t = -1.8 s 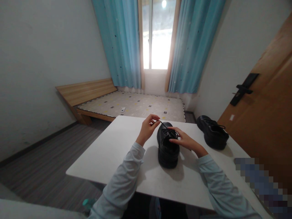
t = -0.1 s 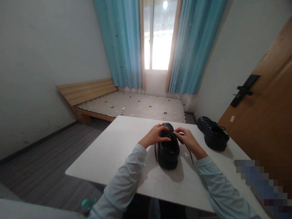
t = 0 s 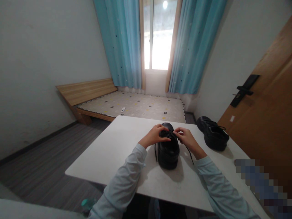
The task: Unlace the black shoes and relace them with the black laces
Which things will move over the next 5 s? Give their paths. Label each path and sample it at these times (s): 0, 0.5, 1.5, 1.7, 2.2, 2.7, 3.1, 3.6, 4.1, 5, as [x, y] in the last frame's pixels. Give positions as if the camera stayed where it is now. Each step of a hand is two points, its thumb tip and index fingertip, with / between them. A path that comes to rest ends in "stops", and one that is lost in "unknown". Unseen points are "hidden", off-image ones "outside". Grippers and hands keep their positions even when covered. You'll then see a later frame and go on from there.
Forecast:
left hand: [170, 141]/[169, 132] [170, 140]/[170, 132] [170, 141]/[169, 132] [170, 141]/[168, 132] [170, 141]/[169, 132] [170, 140]/[169, 132] [169, 140]/[168, 132] [169, 141]/[169, 133] [169, 140]/[169, 133] [166, 133]/[164, 133]
right hand: [172, 132]/[174, 134] [174, 129]/[174, 131] [178, 128]/[179, 125] [178, 128]/[179, 125] [179, 130]/[179, 127] [180, 135]/[180, 136] [185, 134]/[185, 134] [188, 134]/[189, 135] [188, 132]/[185, 122] [169, 140]/[168, 129]

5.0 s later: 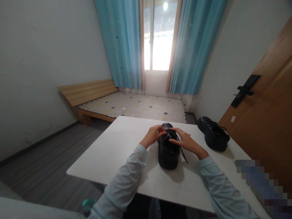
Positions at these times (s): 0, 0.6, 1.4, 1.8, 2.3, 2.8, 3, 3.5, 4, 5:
black shoelace: [170, 133] [169, 133] [168, 132] [169, 132] [168, 132] [166, 131] [165, 131] [165, 131] [165, 130] [164, 129]
left hand: [166, 133]/[165, 133] [166, 130]/[165, 131] [166, 129]/[165, 130] [166, 130]/[165, 131] [165, 133]/[163, 130] [163, 131]/[161, 128] [163, 134]/[163, 129] [161, 130]/[160, 130] [159, 123]/[157, 124] [158, 122]/[157, 123]

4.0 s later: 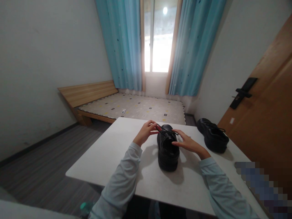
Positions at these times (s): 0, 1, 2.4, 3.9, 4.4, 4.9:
black shoelace: [164, 131] [163, 130] [170, 133] stops
left hand: [157, 123]/[156, 125] [157, 123]/[156, 124] [165, 135]/[166, 130] stops
right hand: [172, 142]/[171, 130] [172, 142]/[170, 130] [174, 133]/[174, 133] [174, 129]/[175, 132] [173, 131]/[175, 130] [174, 130]/[177, 129]

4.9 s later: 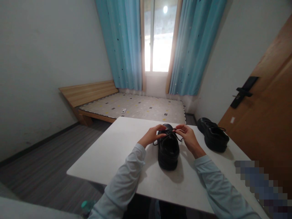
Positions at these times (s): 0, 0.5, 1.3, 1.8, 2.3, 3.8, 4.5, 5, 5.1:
black shoelace: [173, 133] [174, 133] [175, 133] [176, 133] [177, 133] [177, 134] [179, 132] stops
right hand: [175, 130]/[177, 128] [176, 130]/[175, 129] [177, 132]/[176, 133] [181, 132]/[179, 132] [180, 131]/[181, 132] [177, 133]/[179, 135] [186, 131]/[188, 132] [189, 127]/[192, 130] [190, 128]/[193, 130]

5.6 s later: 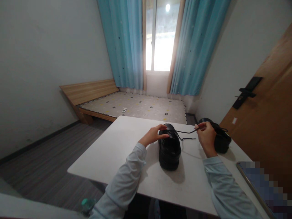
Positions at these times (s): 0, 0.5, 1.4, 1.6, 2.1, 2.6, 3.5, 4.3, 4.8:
black shoelace: [182, 133] [178, 134] [172, 132] [172, 132] [172, 132] [172, 132] [169, 130] [167, 130] [164, 129]
left hand: [169, 137]/[167, 129] [166, 132]/[166, 128] [165, 132]/[164, 132] [165, 131]/[164, 132] [165, 129]/[164, 129] [167, 131]/[163, 128] [162, 129]/[163, 127] [160, 131]/[161, 129] [154, 125]/[155, 122]
right hand: [196, 125]/[198, 126] [189, 134]/[179, 126] [176, 133]/[172, 130] [176, 133]/[173, 130] [173, 137]/[172, 130] stops

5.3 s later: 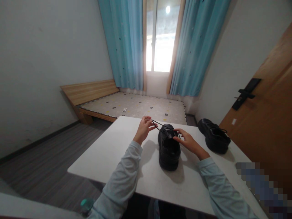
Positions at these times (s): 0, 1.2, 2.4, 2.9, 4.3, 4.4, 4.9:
black shoelace: [162, 128] [161, 127] [170, 126] [172, 129] [182, 129] [183, 130] [182, 132]
left hand: [152, 121]/[150, 118] [152, 121]/[152, 119] [165, 128]/[163, 124] [171, 134]/[169, 130] [162, 129]/[163, 127] [162, 129]/[163, 128] [162, 130]/[163, 129]
right hand: [174, 137]/[173, 131] [174, 137]/[173, 131] [172, 133]/[174, 120] [168, 135]/[169, 130] [198, 121]/[202, 124] [200, 121]/[204, 125] [200, 122]/[203, 125]

